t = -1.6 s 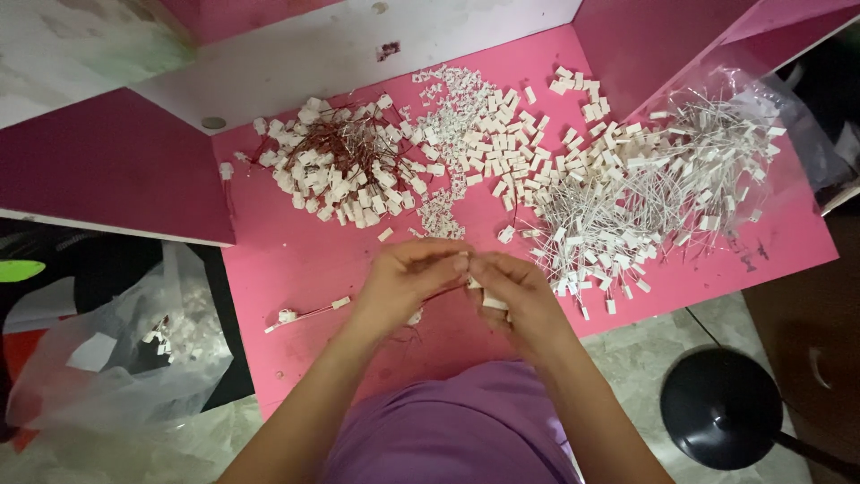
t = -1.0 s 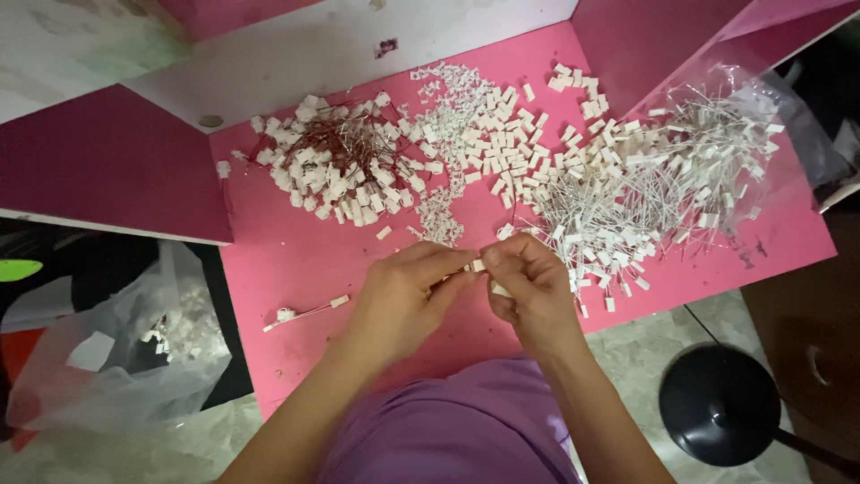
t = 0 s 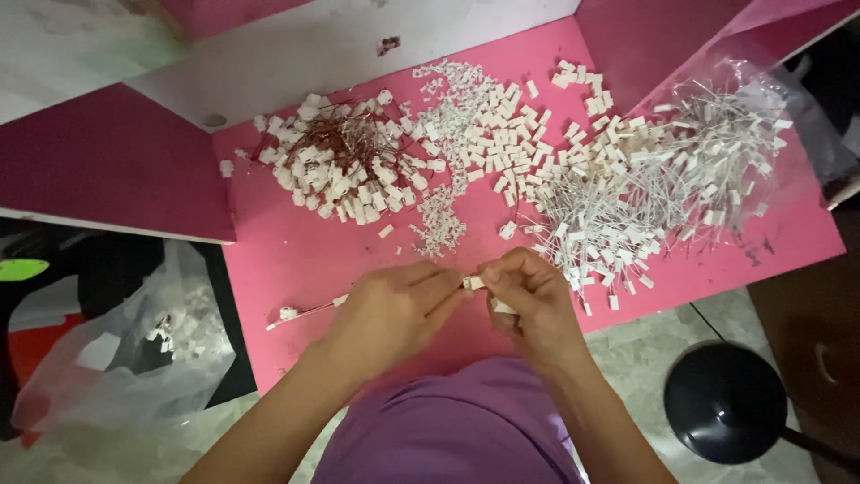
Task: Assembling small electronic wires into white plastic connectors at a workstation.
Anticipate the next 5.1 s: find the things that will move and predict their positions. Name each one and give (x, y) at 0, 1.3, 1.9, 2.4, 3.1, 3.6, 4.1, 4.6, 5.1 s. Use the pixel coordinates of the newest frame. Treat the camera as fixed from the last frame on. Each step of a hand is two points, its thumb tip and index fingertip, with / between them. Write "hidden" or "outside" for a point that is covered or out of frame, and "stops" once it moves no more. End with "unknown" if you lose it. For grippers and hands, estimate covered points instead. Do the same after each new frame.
red wire with white plug: hidden (475, 354) (503, 328) (508, 316) (505, 330) (518, 336) (505, 334) (497, 326) (484, 316)
white connector housing: (473, 282) (504, 326) (531, 308) (547, 301) (551, 306) (547, 311) (542, 306) (531, 302) (528, 285)
white wire with connector: hidden (500, 276) (491, 261) (513, 270) (515, 289) (515, 289) (485, 287) (509, 281) (506, 292)
spare white connector housings: (504, 307) (523, 332) (555, 315) (593, 295) (571, 318) (591, 292) (577, 290) (568, 292) (549, 304)
left hand: (462, 300)/(458, 283) (485, 283)/(483, 287) (498, 258)/(508, 256) (512, 277)/(520, 275) (502, 282)/(528, 295) (512, 308)/(512, 328) (507, 288)/(510, 279) (505, 291)/(503, 293) (490, 307)/(484, 309)
right hand: (493, 271)/(493, 278) (505, 305)/(492, 313) (537, 284)/(522, 271) (561, 279)/(550, 270) (559, 277)/(547, 269) (551, 281)/(539, 270) (546, 276)/(538, 275) (540, 273)/(531, 269) (550, 263)/(528, 269)

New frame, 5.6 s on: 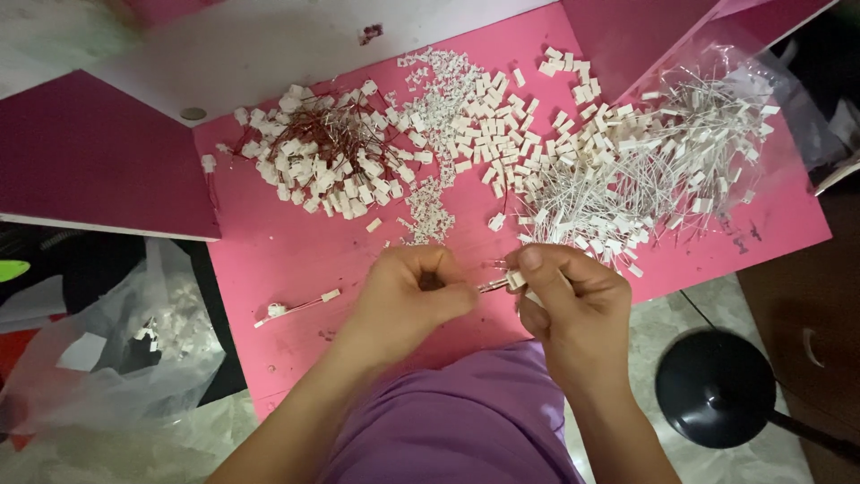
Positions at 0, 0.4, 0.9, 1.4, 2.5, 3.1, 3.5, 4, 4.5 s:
red wire with white plug: (484, 290) (487, 290) (481, 284) hidden (476, 306) (451, 317) (454, 308) hidden hidden
white connector housing: (515, 280) (515, 279) (502, 277) (484, 286) (494, 289) (477, 286) (483, 284) (479, 270) hidden
white wire with connector: (484, 285) (489, 286) (486, 281) hidden (453, 304) (423, 324) (464, 294) (436, 316) (411, 335)
spare white connector housings: (533, 297) (545, 289) (552, 289) (530, 289) (508, 298) (498, 295) (506, 297) (506, 294) (474, 317)
left hand: (471, 297)/(461, 302) (475, 303)/(460, 308) (473, 299)/(460, 306) (472, 297)/(462, 302) (411, 256)/(412, 254) (461, 272)/(468, 258) (465, 276)/(473, 254) (470, 284)/(474, 256) (435, 295)/(446, 277)
right hand: (534, 255)/(515, 263) (533, 255)/(514, 263) (511, 265)/(508, 257) (493, 266)/(485, 263) (499, 269)/(492, 284) (482, 264)/(472, 282) (493, 264)/(482, 265) (496, 258)/(502, 261) (455, 291)/(456, 291)

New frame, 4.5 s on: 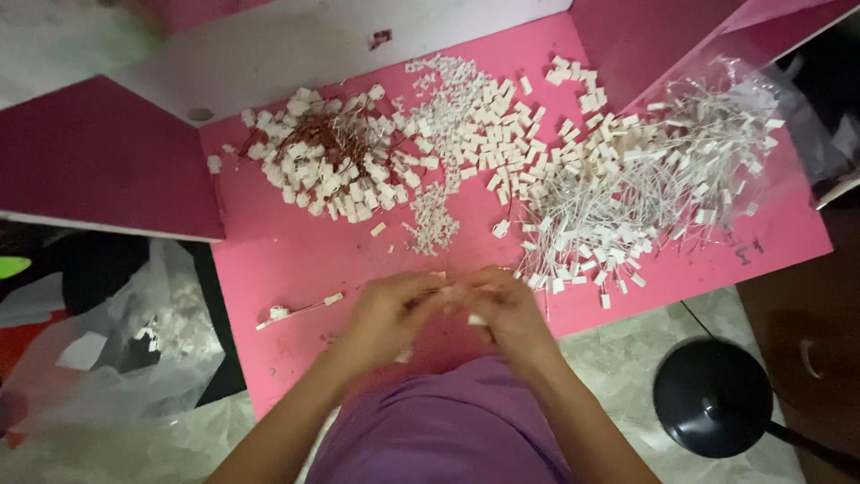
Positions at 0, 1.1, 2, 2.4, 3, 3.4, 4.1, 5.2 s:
white wire with connector: (414, 336) (287, 310) stops
white wire with connector: hidden (491, 265) (440, 261) hidden hidden hidden (390, 250) (407, 287)
red wire with white plug: hidden hidden hidden hidden (368, 128) (381, 129) (443, 281) (445, 323)
spare white connector housings: (477, 320) (506, 314) (503, 320) (507, 298) (499, 304) (487, 300) (478, 312) (537, 293)
left hand: (439, 297)/(450, 279) (476, 304)/(477, 298) (446, 264)/(450, 262) (389, 206)/(383, 209) (367, 139)/(371, 131) (383, 125)/(374, 103) (430, 246)/(450, 244) (470, 298)/(482, 298)
right hand: (459, 294)/(460, 293) (474, 314)/(486, 312) (485, 286)/(471, 275) (507, 273)/(495, 286) (490, 268)/(479, 276) (476, 264)/(465, 286) (461, 286)/(445, 272) (500, 268)/(483, 265)

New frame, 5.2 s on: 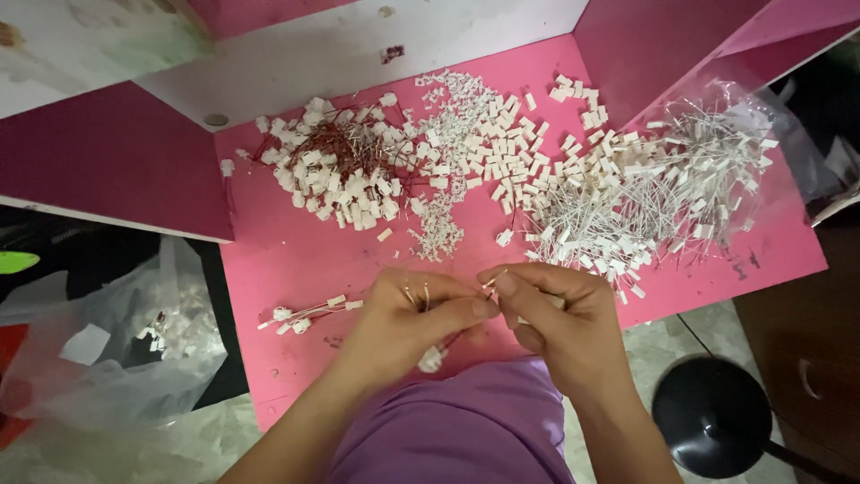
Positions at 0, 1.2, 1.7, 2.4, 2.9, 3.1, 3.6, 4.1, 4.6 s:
red wire with white plug: (454, 333) (456, 332) (451, 340) (438, 331) (431, 341) (435, 334) (437, 333) (415, 350) (415, 348)
white connector housing: hidden hidden hidden (503, 307) (499, 312) (480, 303) (478, 301) (495, 308) (500, 316)
spare white connector housings: (544, 305) (543, 299) (534, 305) (527, 332) (528, 333) (507, 333) (497, 344) (525, 318) (533, 322)
left hand: (479, 309)/(490, 310) (478, 311)/(489, 322) (463, 313)/(475, 330) (455, 306)/(465, 318) (455, 321)/(460, 342) (454, 300)/(462, 313) (455, 298)/(469, 308) (446, 320)/(447, 335) (447, 321)/(447, 341)
right hand: (508, 281)/(491, 278) (501, 286)/(498, 292) (494, 292)/(482, 292) (512, 269)/(474, 284) (506, 291)/(486, 277) (486, 291)/(470, 280) (481, 305)/(467, 285) (497, 318)/(483, 303) (503, 327)/(484, 310)

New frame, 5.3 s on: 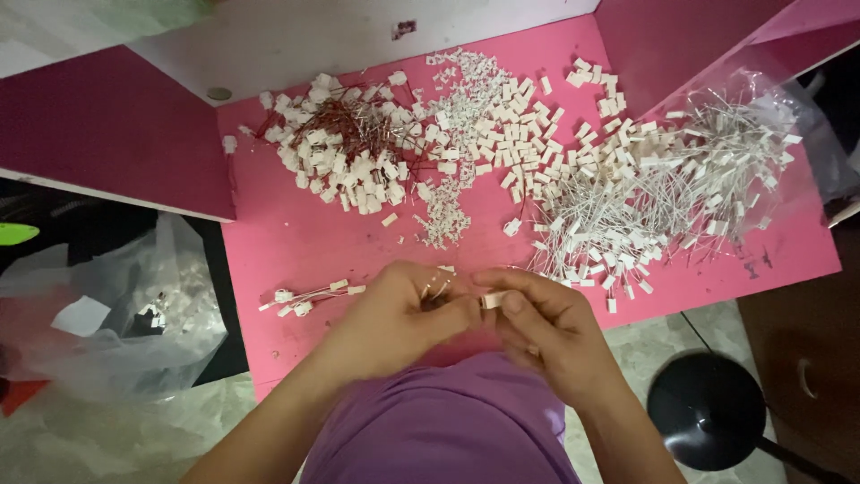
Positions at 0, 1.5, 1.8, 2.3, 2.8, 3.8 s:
white wire with connector: (435, 290) (430, 270) (439, 303) (377, 246) (416, 251) (447, 302)
red wire with white plug: hidden (466, 328) (466, 323) (502, 296) (453, 320) hidden
white connector housing: (494, 300) (495, 302) (489, 306) (536, 282) (473, 297) (483, 284)
spare white connector housings: hidden (537, 338) (548, 328) (564, 313) hidden hidden
left hand: (469, 314)/(467, 329) (445, 279)/(467, 268) (470, 309)/(466, 318) (414, 234)/(411, 228) (456, 256)/(464, 244) (469, 303)/(472, 274)
right hand: (508, 298)/(478, 284) (516, 284)/(502, 293) (500, 291)/(485, 282) (554, 274)/(540, 273) (480, 280)/(464, 288) (503, 273)/(499, 280)

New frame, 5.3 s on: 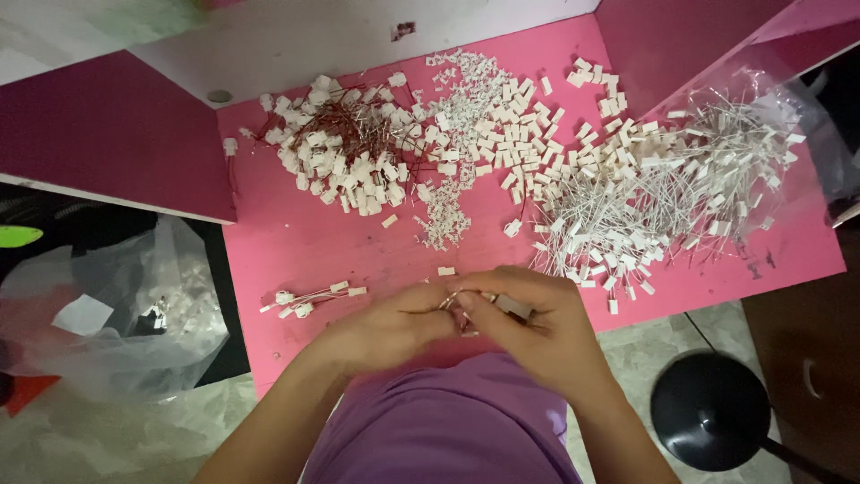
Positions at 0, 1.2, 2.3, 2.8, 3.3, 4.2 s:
white wire with connector: (450, 301) (439, 308) (437, 278) (460, 287) (454, 282) (449, 287)
red wire with white plug: (466, 320) (480, 311) (475, 287) (475, 287) (475, 286) hidden
white connector housing: (489, 296) (502, 287) (490, 280) (484, 282) (495, 277) (480, 281)
left hand: (461, 321)/(484, 309) (456, 279)/(462, 293) (463, 287)/(460, 268) (470, 288)/(463, 278) (459, 290)/(453, 286) (465, 290)/(452, 293)
right hand: (472, 304)/(459, 285) (506, 262)/(505, 271) (504, 265)/(487, 271) (494, 266)/(479, 269) (515, 260)/(494, 265) (495, 270)/(483, 265)

